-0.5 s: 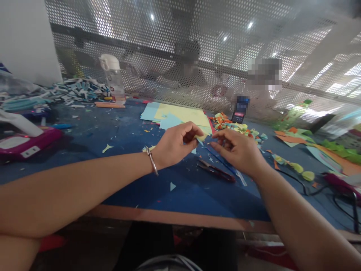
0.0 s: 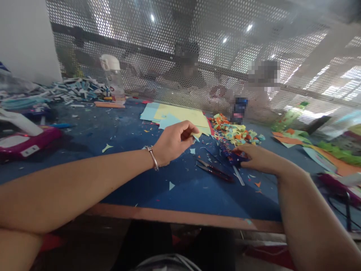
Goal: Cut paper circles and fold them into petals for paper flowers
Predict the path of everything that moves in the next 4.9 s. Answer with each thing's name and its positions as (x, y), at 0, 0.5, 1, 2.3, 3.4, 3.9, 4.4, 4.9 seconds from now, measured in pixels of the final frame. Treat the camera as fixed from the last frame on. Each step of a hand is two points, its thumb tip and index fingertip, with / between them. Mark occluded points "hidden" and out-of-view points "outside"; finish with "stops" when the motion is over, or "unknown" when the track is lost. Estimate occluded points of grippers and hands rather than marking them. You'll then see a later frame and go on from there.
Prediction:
small folded yellow and blue paper petal: (197, 136) (195, 134) (197, 135) (199, 135) (196, 139) (194, 143) (196, 147) (198, 150)
dark blue hot glue gun: (233, 156) (232, 146) (236, 139) (236, 141) (234, 141) (233, 151) (239, 154) (249, 160)
left hand: (194, 140)/(197, 135) (192, 139)/(195, 133) (193, 138)/(195, 134) (196, 141)/(198, 136) (197, 142)/(195, 140) (194, 148)/(193, 143) (197, 152)/(194, 146) (196, 155)/(198, 152)
right hand: (242, 163)/(233, 156) (236, 152)/(232, 147) (232, 148)/(241, 164) (231, 150)/(244, 169) (230, 146)/(234, 149) (237, 156)/(233, 151) (203, 156)/(200, 148) (202, 154)/(202, 153)

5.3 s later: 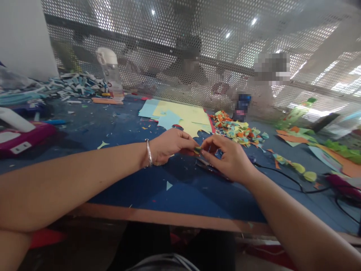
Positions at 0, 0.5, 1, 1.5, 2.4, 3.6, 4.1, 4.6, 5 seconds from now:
small folded yellow and blue paper petal: (198, 149) (198, 150) (202, 145) (200, 144) (199, 144) (202, 139) (201, 139) (201, 144) hidden
left hand: (197, 147)/(199, 149) (196, 148)/(199, 149) (200, 143)/(201, 143) (199, 141)/(199, 142) (199, 140)/(201, 138) (204, 143)/(203, 135) (202, 145)/(202, 139) (206, 141)/(202, 141) (209, 141)/(203, 142)
right hand: (204, 152)/(204, 152) (205, 153)/(204, 154) (205, 148)/(206, 151) (204, 148)/(207, 150) (207, 146)/(209, 150) (203, 150)/(204, 153) (203, 148)/(205, 150) (203, 150)/(204, 151) (200, 147)/(204, 150)

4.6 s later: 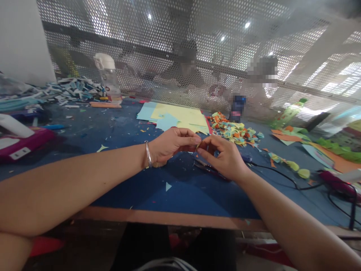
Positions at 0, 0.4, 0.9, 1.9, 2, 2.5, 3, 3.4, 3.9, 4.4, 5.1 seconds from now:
left hand: (203, 142)/(199, 142) (205, 142)/(200, 143) (204, 143)/(199, 135) (198, 143)/(200, 133) (198, 144)/(200, 134) (202, 148)/(203, 138) (202, 145)/(200, 142) (200, 143)/(195, 144) (201, 141)/(195, 142) (197, 138)/(192, 140) (198, 142)/(193, 143)

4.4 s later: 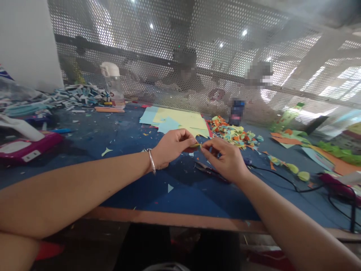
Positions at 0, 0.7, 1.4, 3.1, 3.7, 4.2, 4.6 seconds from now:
dark blue hot glue gun: (248, 162) (248, 162) (248, 162) hidden (220, 145) stops
left hand: (198, 141)/(193, 143) (198, 145)/(194, 146) (196, 146)/(190, 147) (189, 145)/(189, 140) stops

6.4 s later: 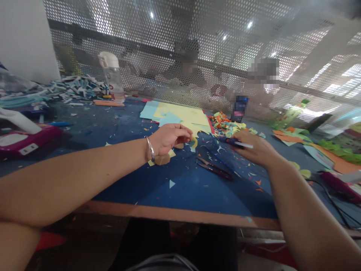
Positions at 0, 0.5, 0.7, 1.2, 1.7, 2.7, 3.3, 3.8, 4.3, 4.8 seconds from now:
small folded yellow and blue paper petal: (194, 142) (200, 141) (203, 140) (205, 142) (204, 145) (189, 153) stops
dark blue hot glue gun: (240, 145) (243, 156) stops
dark thread snips: (214, 168) (214, 168) (214, 168) (214, 168) (214, 168) (213, 169) (218, 170) (216, 149) (207, 144) (212, 143)
large brown cardboard circle template: (162, 160) (162, 160) (162, 160) (162, 160) (162, 160) (162, 160) (162, 160) (162, 160) (162, 160) (159, 149)
left hand: (191, 135)/(191, 134) (193, 133)/(193, 132) (194, 133)/(195, 132) (202, 142)/(200, 141) (205, 148)/(200, 148) (184, 141)/(183, 141) (178, 144)/(178, 141) (180, 142)/(181, 143) (183, 135)/(181, 135) (160, 149)/(159, 145)

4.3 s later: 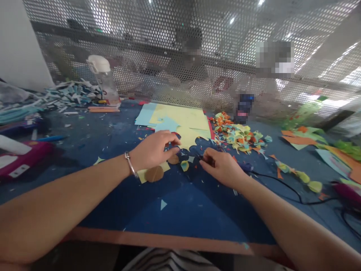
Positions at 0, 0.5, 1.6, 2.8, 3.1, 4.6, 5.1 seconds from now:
dark thread snips: (203, 158) (209, 158) (209, 164) (206, 159) (207, 159) (211, 162) (211, 162)
large brown cardboard circle template: (154, 174) (153, 164) (151, 178) hidden hidden hidden hidden
small yellow paper square: (147, 175) (147, 175) (155, 169) (184, 153) (184, 154) (186, 155) (187, 156)
left hand: (177, 148)/(176, 147) (155, 162)/(154, 157) (150, 164)/(149, 162) (193, 150)/(193, 153) (194, 150)/(192, 151) (194, 153)/(189, 151) (195, 154)/(189, 152)
right hand: (202, 163)/(209, 165) (205, 162)/(212, 166) (202, 167)/(207, 169) (198, 161)/(208, 171) (198, 163)/(207, 172) (203, 165)/(209, 172) (204, 165)/(212, 174)

